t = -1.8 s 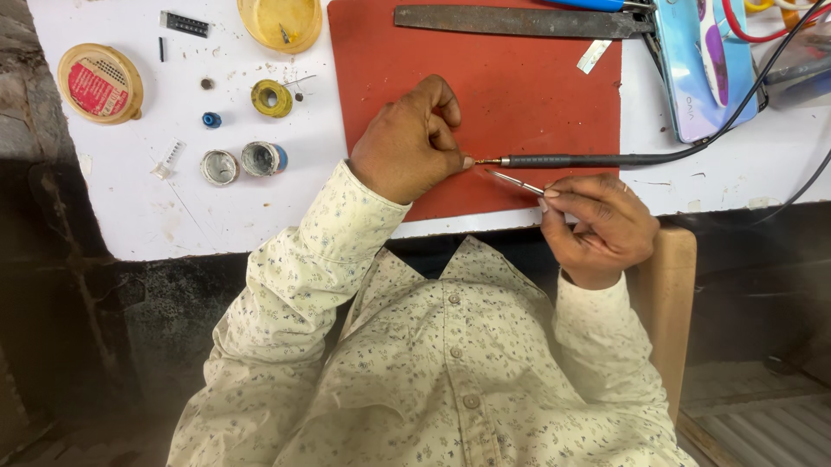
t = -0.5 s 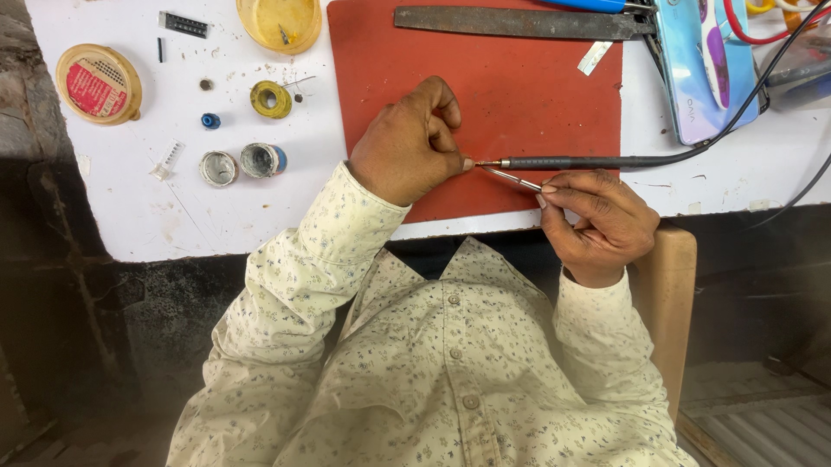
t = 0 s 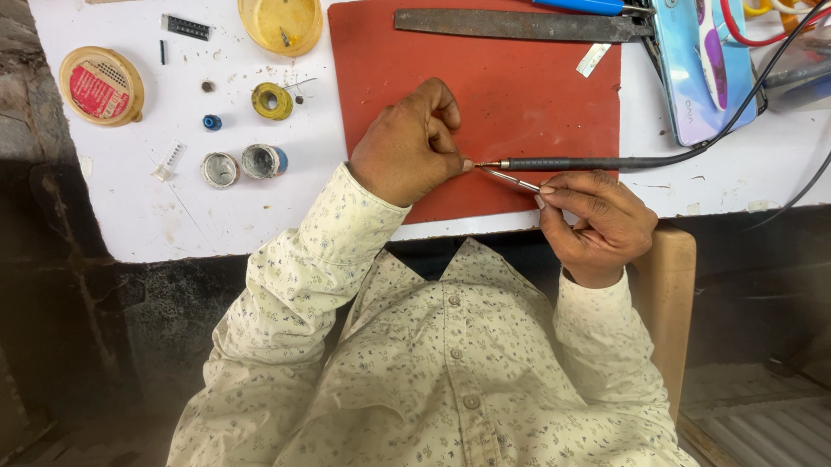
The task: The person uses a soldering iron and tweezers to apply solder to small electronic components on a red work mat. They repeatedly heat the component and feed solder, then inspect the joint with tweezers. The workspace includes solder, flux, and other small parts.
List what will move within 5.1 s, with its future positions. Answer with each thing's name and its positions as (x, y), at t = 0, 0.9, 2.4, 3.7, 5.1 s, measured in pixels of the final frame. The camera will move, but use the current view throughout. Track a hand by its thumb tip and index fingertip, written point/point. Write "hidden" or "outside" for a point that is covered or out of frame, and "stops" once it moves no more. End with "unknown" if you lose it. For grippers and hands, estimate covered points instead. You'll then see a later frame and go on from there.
curved metal tweezers: (532, 187) (520, 207) (508, 197) (506, 199) (500, 178)
small thin wire component: (478, 165) (468, 186) (445, 174) (444, 176) (397, 151)
left hand: (469, 162)/(448, 130) (459, 183)/(438, 152) (433, 172)/(409, 132) (435, 172)/(409, 135) (385, 146)/(363, 97)
right hand: (546, 192)/(551, 187) (537, 213)/(538, 209) (527, 205)/(531, 200) (527, 206)/(528, 202) (515, 191)/(534, 188)

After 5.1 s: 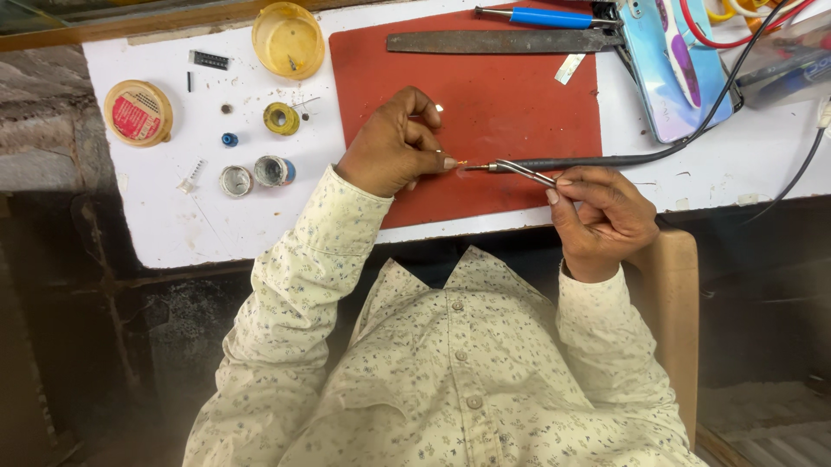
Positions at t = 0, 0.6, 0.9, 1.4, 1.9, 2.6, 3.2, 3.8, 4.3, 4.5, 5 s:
curved metal tweezers: (540, 178) (555, 152) (552, 152) (531, 168) (535, 181) (536, 185) (509, 220) (503, 221) stops
small thin wire component: (460, 162) (424, 126) (423, 130) (460, 156) (466, 166) stops
left hand: (451, 159)/(434, 123) (412, 131)/(387, 94) (409, 134)/(384, 98) (451, 154)/(436, 118) (453, 165)/(445, 126) (457, 163)/(445, 116) (458, 167)/(447, 117) stops
right hand: (552, 188)/(568, 183) (561, 165)/(578, 157) (559, 163)/(577, 155) (544, 176)/(553, 171) (548, 189)/(561, 184) (550, 195)/(558, 189) (517, 230)/(529, 227) (505, 225)/(518, 240) stops

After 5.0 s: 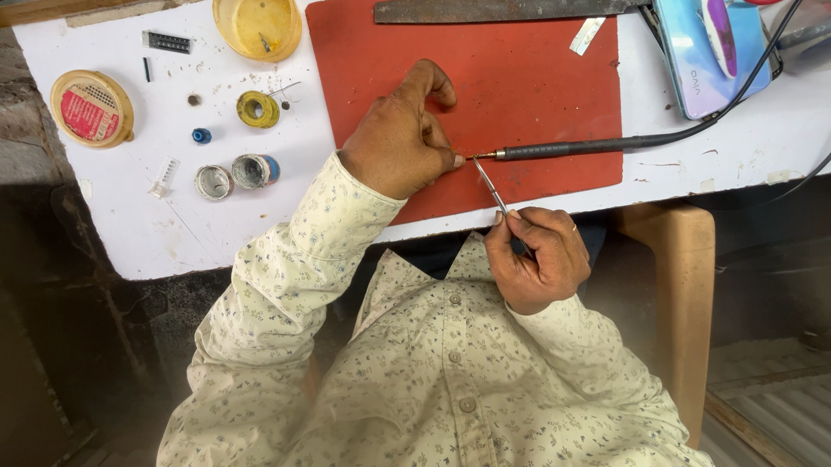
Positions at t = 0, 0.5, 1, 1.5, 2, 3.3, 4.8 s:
curved metal tweezers: (501, 205) (501, 204) (501, 204) (507, 207) (511, 200) (510, 202) (520, 203)
right hand: (500, 210)/(514, 223) (500, 208)/(513, 223) (502, 209)/(513, 222) (509, 210)/(521, 223) (512, 203)/(525, 215) (511, 205)/(524, 216) (519, 205)/(533, 213)

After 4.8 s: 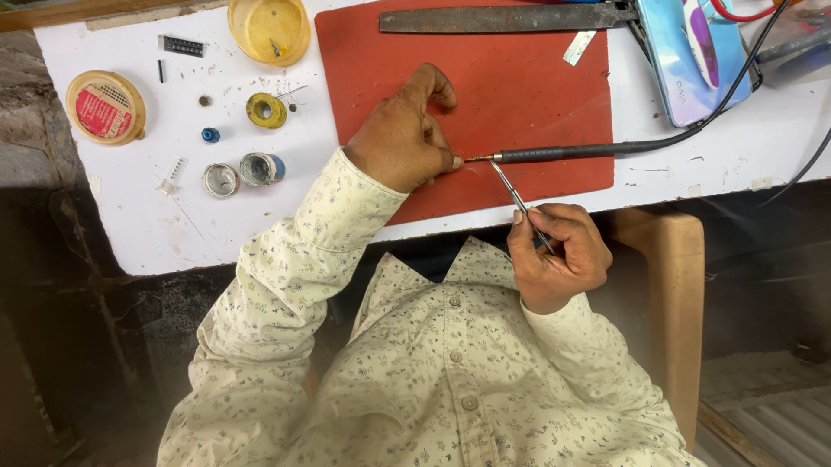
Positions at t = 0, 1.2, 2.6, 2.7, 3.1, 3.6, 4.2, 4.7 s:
curved metal tweezers: (521, 205) (515, 204) (549, 205) (550, 203) (575, 202) (613, 195) (618, 196) (621, 197)
small thin wire component: (469, 160) (472, 158) (462, 145) (458, 142) (446, 121) (439, 107) (533, 323) (514, 297)
left hand: (456, 159)/(445, 109) (460, 159)/(449, 106) (449, 146)/(441, 91) (444, 141)/(438, 87) (426, 121)/(421, 65) (420, 113)/(405, 32) (502, 324)/(505, 191) (482, 302)/(476, 174)
right hand: (519, 207)/(533, 215) (512, 206)/(524, 213) (543, 204)/(558, 212) (544, 201)/(559, 212) (565, 199)/(579, 205) (599, 190)/(612, 192) (606, 189)/(620, 193) (606, 192)/(620, 194)

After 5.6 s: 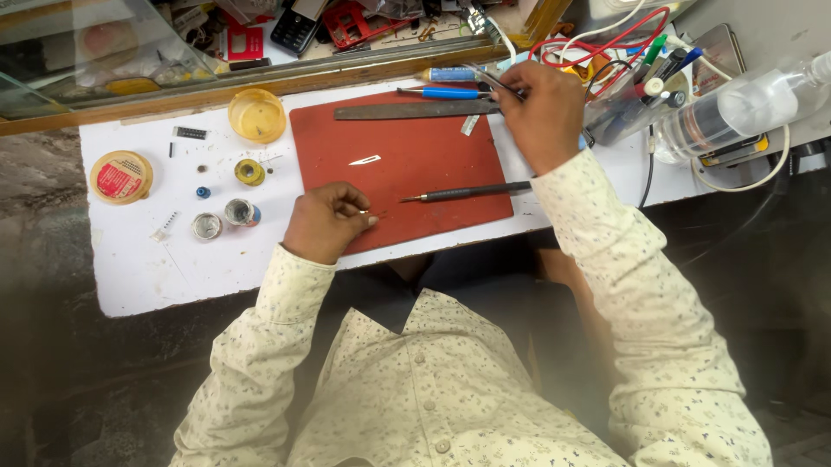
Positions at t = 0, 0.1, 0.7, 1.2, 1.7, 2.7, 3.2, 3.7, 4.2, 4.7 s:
curved metal tweezers: (499, 86) (483, 81) (457, 83) (457, 83) (457, 83) (479, 85) (463, 87) (469, 85) (465, 86) (519, 97)
small thin wire component: (383, 217) (386, 214) (391, 213) (380, 206) (387, 206) (398, 234) stops
left hand: (371, 220)/(364, 210) (376, 218)/(369, 210) (385, 216)/(373, 211) (368, 209)/(361, 197) (380, 214)/(367, 208) (387, 236)/(379, 237) stops
right hand: (493, 87)/(503, 81) (476, 84)/(485, 73) (498, 102)/(507, 97) (524, 228)/(532, 219) (474, 258)/(477, 248) (516, 96)/(518, 88) (495, 97)/(494, 88) (492, 83)/(495, 82) (494, 83)/(492, 82) (553, 91)/(545, 85)

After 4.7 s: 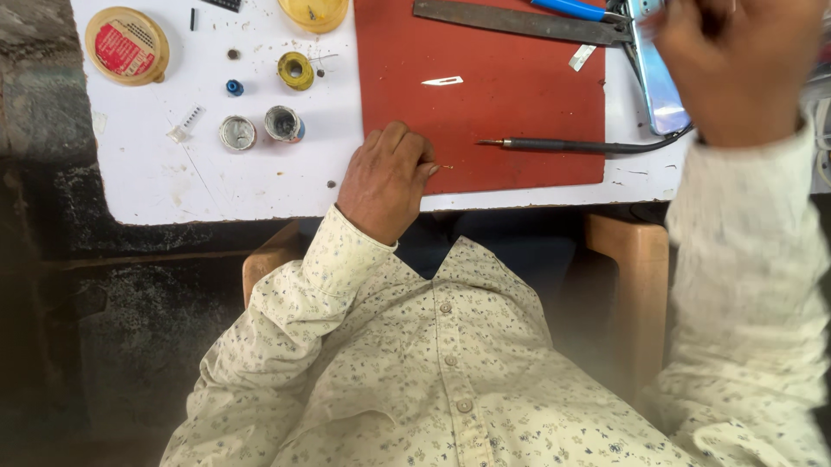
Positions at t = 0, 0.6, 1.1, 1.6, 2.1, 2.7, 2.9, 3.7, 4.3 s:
curved metal tweezers: (652, 17) (495, 190) (491, 190) (491, 190) (507, 194) (524, 197) (526, 199) (494, 192) (480, 198)
small thin wire component: (444, 166) (453, 172) (456, 176) (457, 176) (453, 173) (434, 171) (431, 169) (464, 201) (462, 201)
left hand: (432, 165)/(423, 165) (437, 171)/(432, 168) (440, 175)/(435, 173) (441, 176)/(438, 174) (439, 172)/(437, 165) (421, 173)/(406, 165) (418, 168)/(405, 166) (454, 204)/(448, 191) (454, 205)/(454, 205)
right hand: (680, 17)/(673, 7) (512, 198)/(508, 184) (510, 199)/(506, 183) (508, 197)/(507, 186) (524, 202)/(520, 185) (527, 204)/(533, 188) (527, 205)/(533, 188) (473, 204)/(477, 206) (462, 210)/(466, 212)

